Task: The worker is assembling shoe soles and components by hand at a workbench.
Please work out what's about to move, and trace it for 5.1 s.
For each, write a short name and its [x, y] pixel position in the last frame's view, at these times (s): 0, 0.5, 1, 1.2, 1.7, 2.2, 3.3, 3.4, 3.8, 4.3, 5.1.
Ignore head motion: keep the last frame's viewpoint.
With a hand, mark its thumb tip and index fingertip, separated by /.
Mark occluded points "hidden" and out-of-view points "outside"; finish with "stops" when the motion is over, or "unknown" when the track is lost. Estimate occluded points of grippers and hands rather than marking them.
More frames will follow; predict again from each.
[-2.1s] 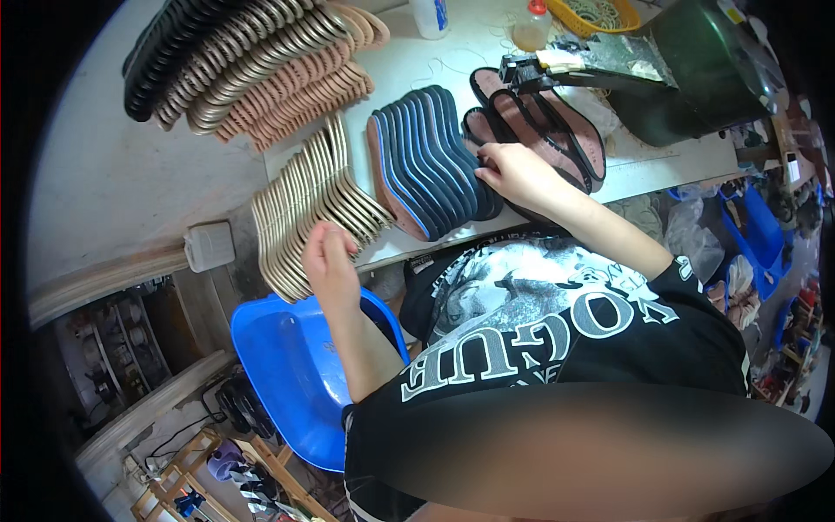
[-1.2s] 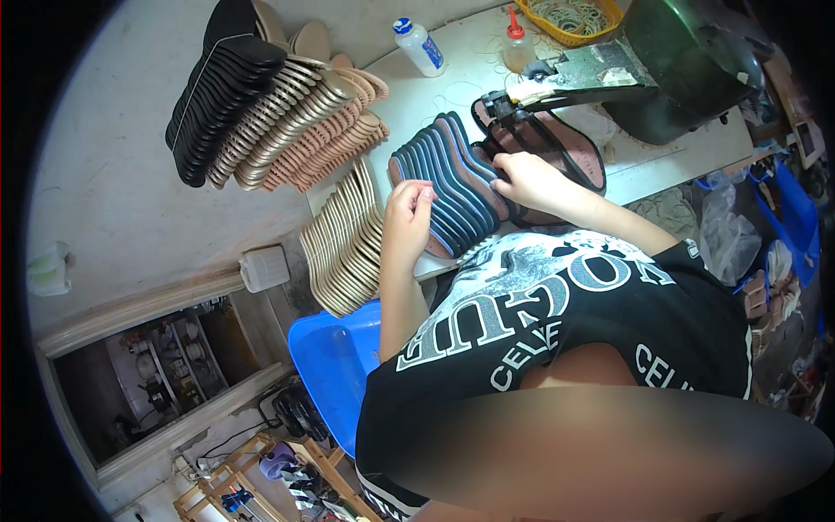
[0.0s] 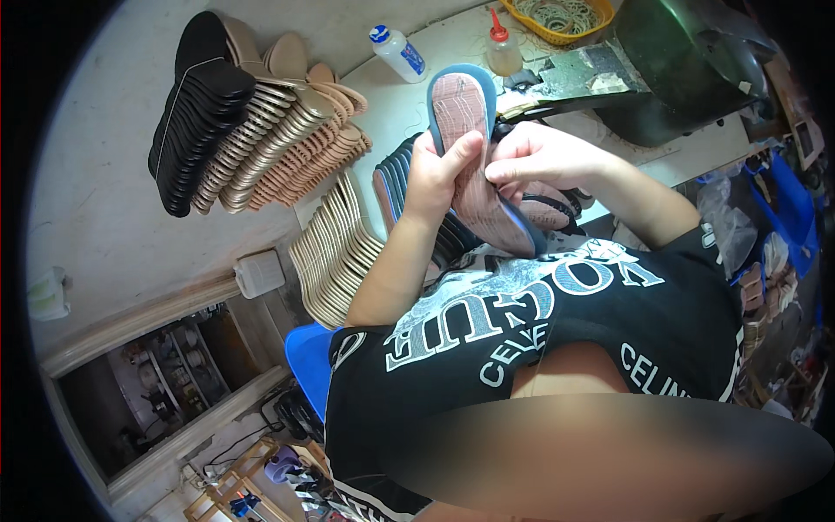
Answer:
pink insole with dark edging: [478, 176] [477, 134] [503, 126] [503, 121] [485, 119] [476, 109] [517, 159] [526, 157] [511, 137] [503, 117] [474, 100]
left hand: [474, 138]/[479, 125] [462, 81]/[452, 73] [483, 73]/[474, 72] [482, 69]/[472, 72] [459, 64]/[429, 63] [476, 110]/[466, 89] [498, 111]/[481, 150] [496, 117]/[478, 156] [485, 109]/[465, 129] [466, 83]/[444, 111] [486, 101]/[462, 86]
right hand: [492, 173]/[496, 193] [508, 168]/[495, 169] [540, 155]/[525, 157] [533, 176]/[517, 176] [518, 150]/[500, 160] [504, 119]/[483, 129] [519, 169]/[513, 172] [530, 155]/[524, 165] [519, 126]/[512, 137] [529, 156]/[514, 169] [516, 103]/[496, 135]

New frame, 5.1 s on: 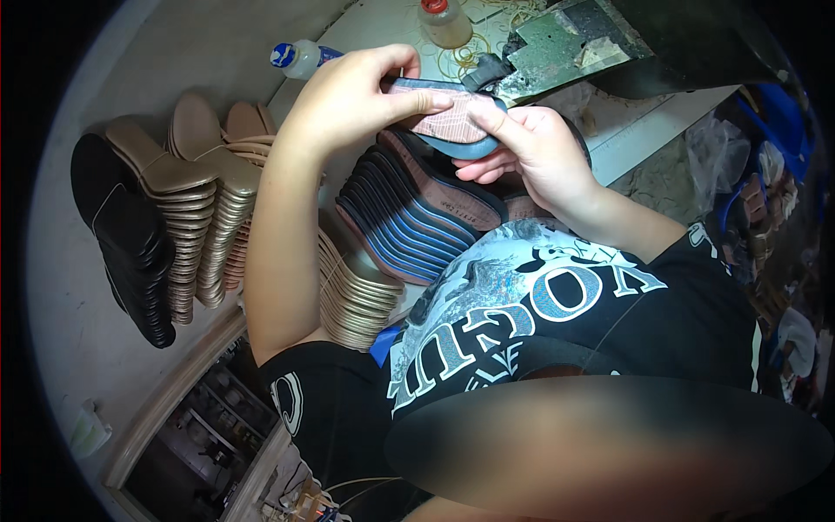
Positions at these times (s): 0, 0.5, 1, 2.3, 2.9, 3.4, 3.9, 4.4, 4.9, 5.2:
pink insole with dark edging: [424, 111] [405, 174] [512, 183] [501, 164] [485, 173] [485, 173] hidden hidden hidden hidden
pink insole with dark edging: [440, 187] [440, 187] [440, 187] [435, 191] [436, 209] [461, 221] [434, 182] [462, 133] [468, 127] [465, 123]
left hand: [440, 103]/[405, 87] [439, 112]/[422, 128] [464, 109]/[436, 159] [432, 184]/[416, 166] [413, 228]/[377, 209] [444, 189]/[423, 155] [448, 157]/[394, 131] [425, 65]/[405, 71] [425, 54]/[406, 76] [421, 48]/[396, 66]
right hand: [482, 105]/[464, 146] [478, 96]/[459, 126] [498, 163]/[498, 177] [528, 182]/[528, 155] [504, 266]/[486, 238] [472, 233]/[478, 236] [465, 212]/[477, 213] [513, 176]/[487, 167] [530, 179]/[505, 171] [511, 185]/[493, 189]

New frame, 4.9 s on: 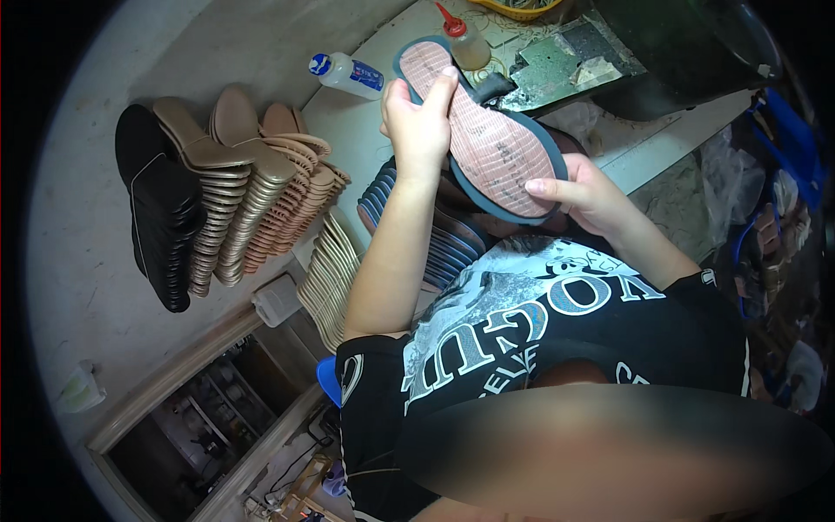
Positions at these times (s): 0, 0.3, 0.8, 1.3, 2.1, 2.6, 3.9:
pink insole with dark edging: [483, 141] [480, 137] [460, 130] [442, 135] [468, 183] [518, 177] [450, 107]
left hand: [447, 73]/[431, 93] [444, 68]/[422, 83] [461, 119]/[456, 83] [450, 122]/[429, 119] [457, 128]/[450, 153] [482, 152]/[469, 186] [460, 106]/[441, 74]
right hand: [534, 188]/[513, 182] [517, 193]/[502, 198] [489, 155]/[472, 173] [485, 124]/[470, 154] [487, 123]/[480, 145] [510, 160]/[506, 166] [480, 124]/[465, 145]

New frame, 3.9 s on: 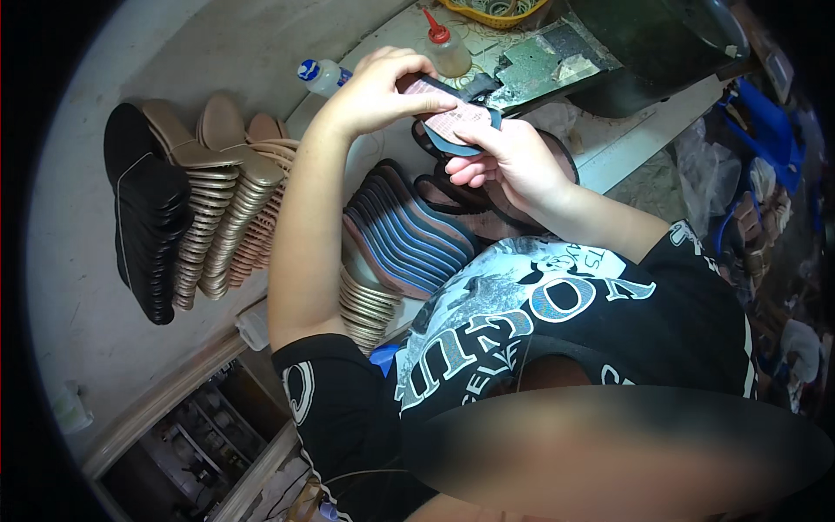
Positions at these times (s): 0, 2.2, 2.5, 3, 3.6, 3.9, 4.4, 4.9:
pink insole with dark edging: [437, 107] [475, 179] [461, 172] [461, 172] hidden hidden hidden hidden
pink insole with dark edging: [428, 215] [428, 215] [435, 218] [428, 228] [425, 230] [439, 231] [435, 169] [467, 143]
left hand: [445, 107]/[426, 79] [436, 233]/[428, 219] [442, 223]/[440, 211] [437, 227]/[429, 223] [396, 190]/[399, 175] [426, 178]/[423, 166] [427, 117]/[403, 109] [422, 80]/[411, 94]
right hand: [467, 121]/[451, 144] [506, 200]/[503, 182] [488, 228]/[475, 221] [447, 233]/[432, 209] [447, 201]/[443, 223] [443, 222]/[466, 233] [464, 208]/[453, 202] [511, 159]/[492, 165]

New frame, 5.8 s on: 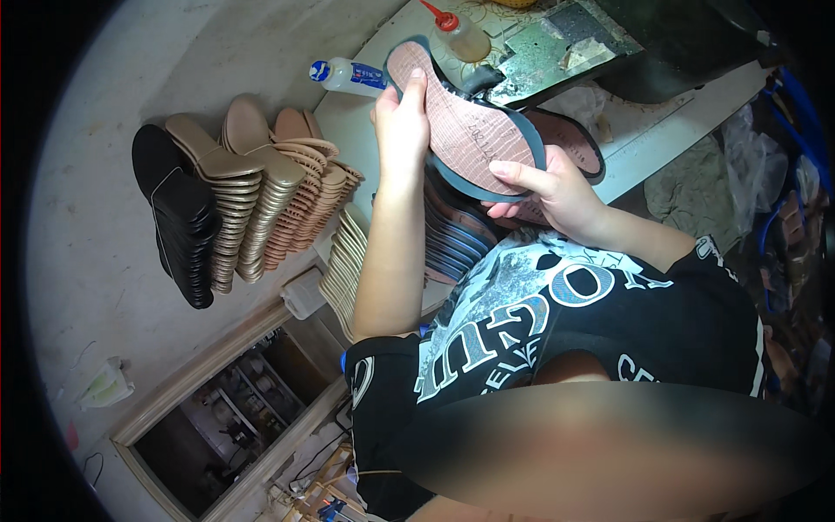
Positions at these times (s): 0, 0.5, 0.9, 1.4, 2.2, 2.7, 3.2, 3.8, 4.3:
pink insole with dark edging: [463, 128] [451, 129] [431, 131] [424, 165] [484, 182] [488, 155] [481, 143] [447, 102] [429, 104]
left hand: [410, 73]/[418, 92] [444, 116]/[435, 90] [437, 120]/[414, 104] [438, 134]/[420, 149] [464, 131]/[461, 162] [460, 134]/[443, 167] [436, 103]/[421, 146] [452, 109]/[436, 63] [450, 109]/[412, 94]
right hand: [500, 166]/[485, 172] [475, 138]/[458, 147] [478, 128]/[457, 137] [478, 110]/[466, 142] [486, 134]/[480, 140] [486, 165]/[478, 159] [521, 198]/[512, 208] [484, 128]/[470, 154] [488, 116]/[461, 145]

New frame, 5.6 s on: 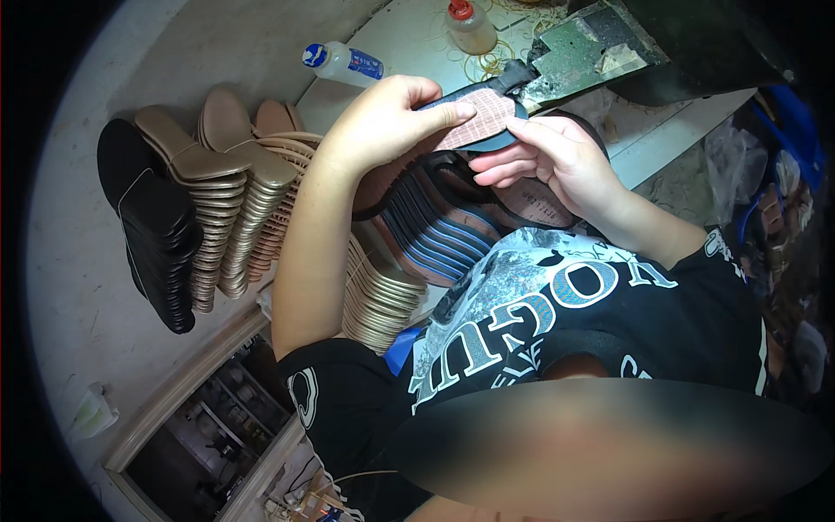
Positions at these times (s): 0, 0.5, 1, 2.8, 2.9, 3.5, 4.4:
pink insole with dark edging: [431, 137] [516, 188] [522, 141] [470, 191] [471, 187] [458, 192] hidden
pink insole with dark edging: [450, 202] [450, 202] [450, 202] [450, 202] [450, 202] [457, 206] [479, 181]
left hand: [471, 113]/[431, 136] [507, 131]/[464, 175] [477, 75]/[446, 134] [463, 208]/[460, 194] [463, 206]/[460, 193] [463, 218]/[444, 215] [489, 182]/[448, 154]
right hand: [519, 115]/[487, 146] [517, 155]/[510, 177] [551, 154]/[537, 148] [514, 214]/[478, 187] [518, 213]/[484, 186] [503, 253]/[480, 218] [515, 205]/[515, 206]

